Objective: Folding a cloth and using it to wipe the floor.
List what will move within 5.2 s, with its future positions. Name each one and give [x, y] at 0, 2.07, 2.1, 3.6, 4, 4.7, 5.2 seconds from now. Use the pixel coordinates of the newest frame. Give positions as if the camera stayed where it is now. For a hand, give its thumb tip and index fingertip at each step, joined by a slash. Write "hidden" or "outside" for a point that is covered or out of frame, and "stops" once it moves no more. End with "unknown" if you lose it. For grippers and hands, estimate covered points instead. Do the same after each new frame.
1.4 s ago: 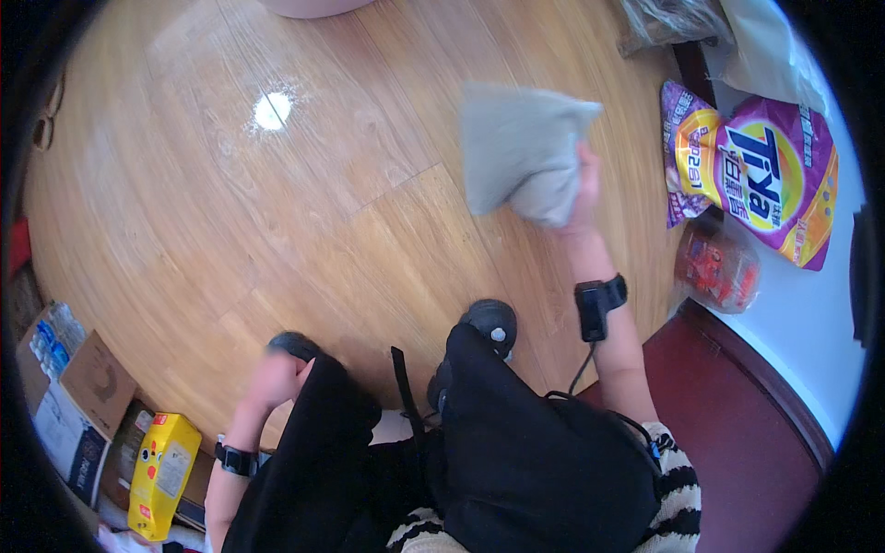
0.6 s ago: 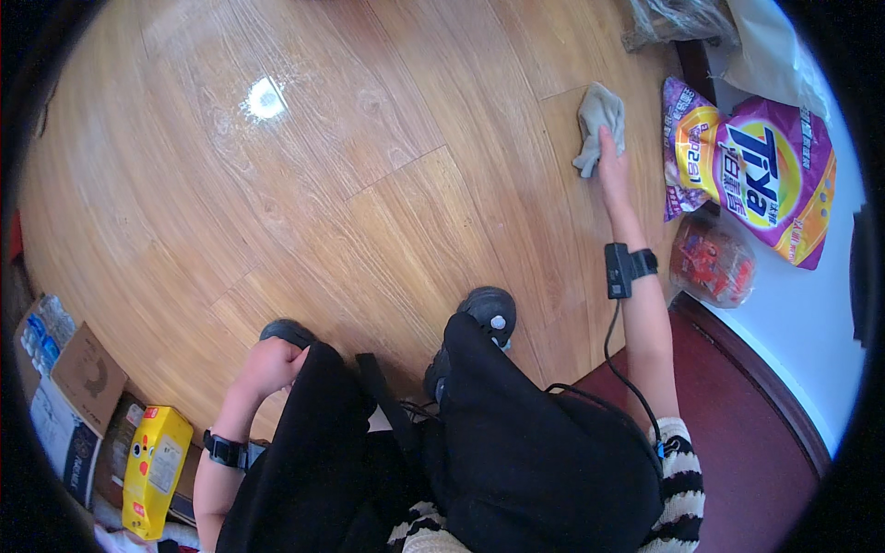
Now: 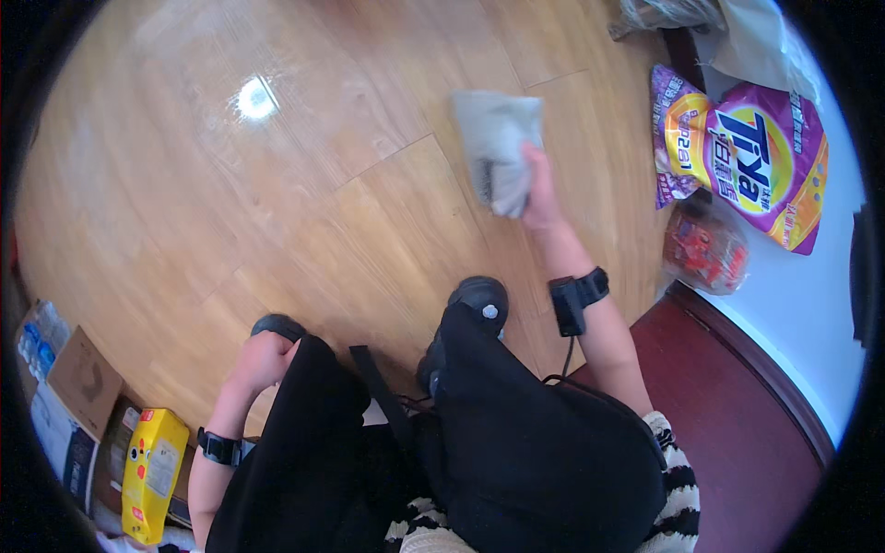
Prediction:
grey cleaning cloth: [498, 145] [319, 163] [334, 166] [449, 157] [567, 180] [580, 177] [500, 158]
right hand: [520, 143]/[503, 127] [348, 174]/[309, 152] [366, 178]/[326, 159] [463, 175]/[449, 143] [610, 168]/[580, 159] [590, 170]/[586, 164] [503, 155]/[508, 136]

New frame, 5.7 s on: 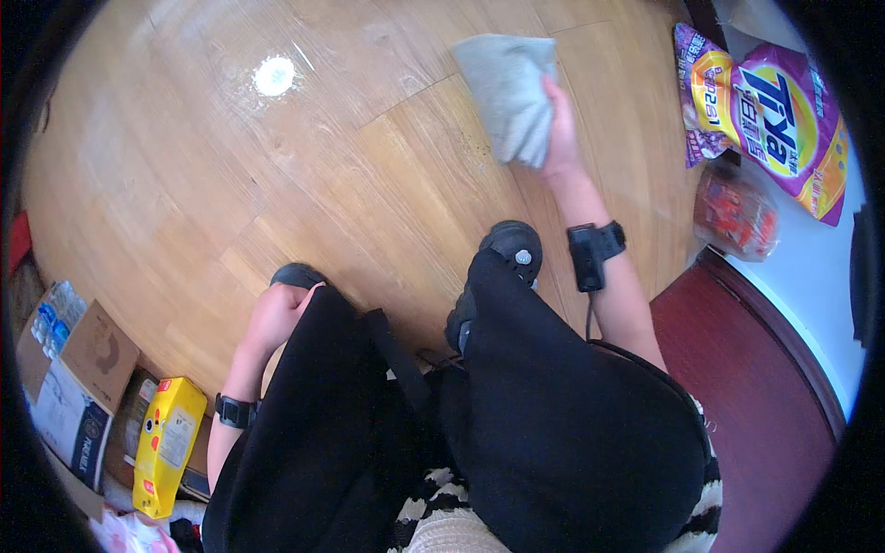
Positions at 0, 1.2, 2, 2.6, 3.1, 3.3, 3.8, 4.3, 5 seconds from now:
grey cleaning cloth: [512, 97] [505, 105] [629, 199] [546, 143] [420, 79] [380, 104] [501, 112] [472, 141] [330, 173]
right hand: [542, 76]/[510, 71] [493, 119]/[521, 85] [659, 191]/[642, 181] [559, 144]/[545, 137] [427, 70]/[425, 64] [379, 92]/[384, 80] [514, 109]/[510, 103] [486, 136]/[474, 133] [330, 185]/[341, 163]

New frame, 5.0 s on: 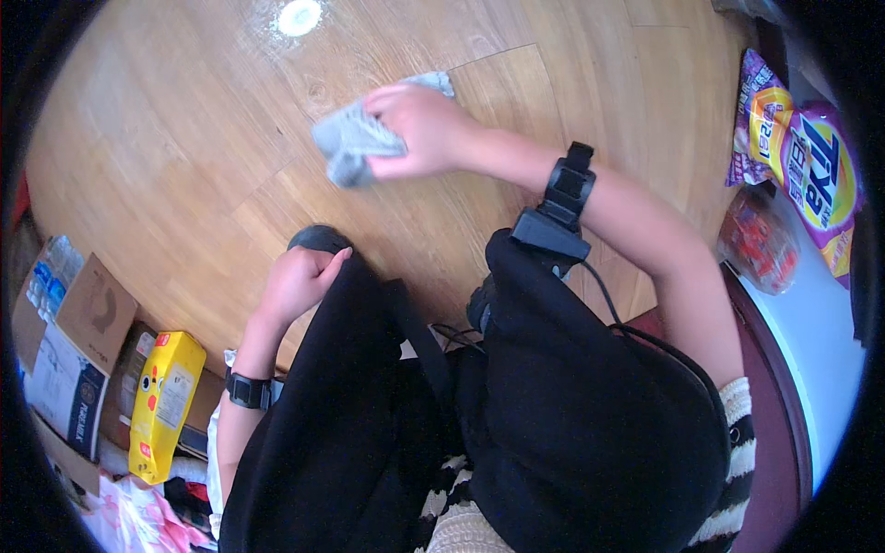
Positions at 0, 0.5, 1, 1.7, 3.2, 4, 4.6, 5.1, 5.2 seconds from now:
grey cleaning cloth: [371, 130] [527, 76] [602, 94] [468, 128] [512, 122] [529, 115] [505, 118] [482, 132] [485, 133]
left hand: [347, 252]/[319, 281] [346, 249]/[318, 279] [347, 247]/[322, 279] [349, 246]/[326, 278] [442, 144]/[462, 123] [472, 126]/[475, 93] [464, 150]/[451, 119] [426, 173]/[426, 148] [427, 173]/[429, 152]
right hand: [371, 144]/[384, 120] [538, 82]/[516, 54] [622, 89]/[605, 91] [472, 128]/[475, 115] [551, 133]/[561, 117] [570, 131]/[572, 110] [539, 148]/[533, 96] [539, 141]/[526, 117] [541, 143]/[528, 118]

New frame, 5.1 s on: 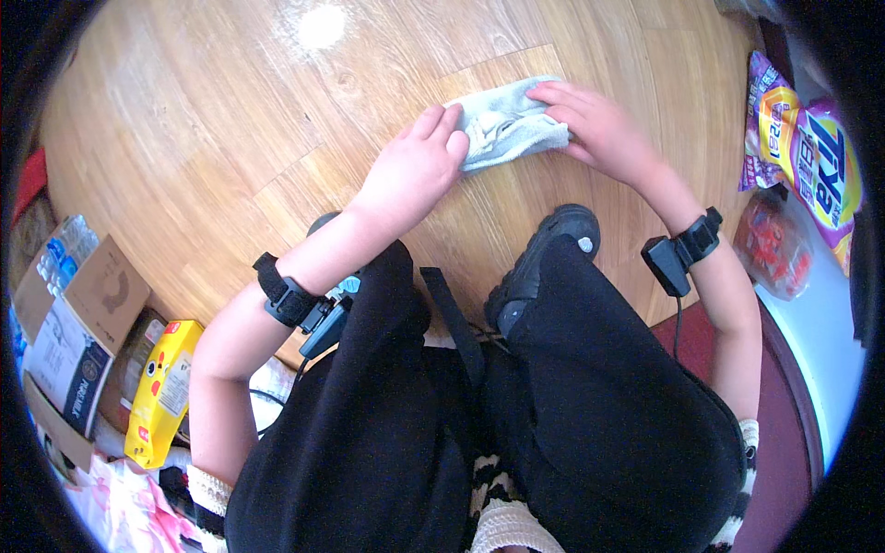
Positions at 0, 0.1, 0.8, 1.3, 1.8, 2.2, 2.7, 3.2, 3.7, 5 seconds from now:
grey cleaning cloth: [506, 124] [509, 126] [509, 147] [516, 149] [520, 143] [671, 2] hidden hidden hidden hidden
left hand: [450, 163]/[451, 138] [451, 164]/[453, 142] [468, 182]/[463, 150] [489, 179]/[483, 145] [507, 137]/[500, 129] outside unknown
right hand: [561, 136]/[548, 112] [563, 139]/[551, 113] [546, 167]/[547, 129] [535, 158]/[528, 148] [551, 124]/[523, 118] [722, 16]/outside unknown

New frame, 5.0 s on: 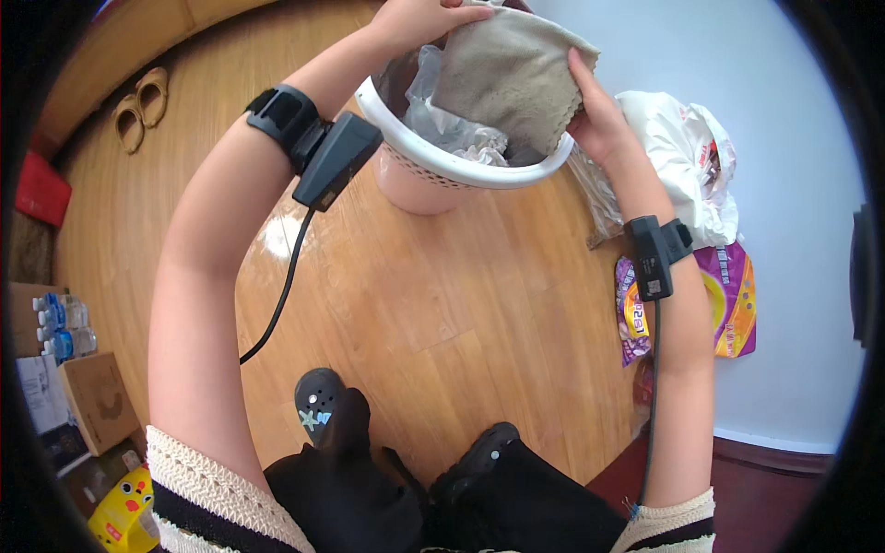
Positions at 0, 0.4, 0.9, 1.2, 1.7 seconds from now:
grey cleaning cloth: [514, 77] [518, 67] [518, 75] [536, 64] [528, 62]
left hand: [487, 10]/[467, 23] outside outside/[513, 28] [458, 6]/[489, 37] [475, 45]/[484, 39]
right hand: [564, 53]/[542, 55] [580, 53]/[559, 41] [599, 36]/[563, 26] [616, 45]/[587, 34] [583, 59]/[570, 53]

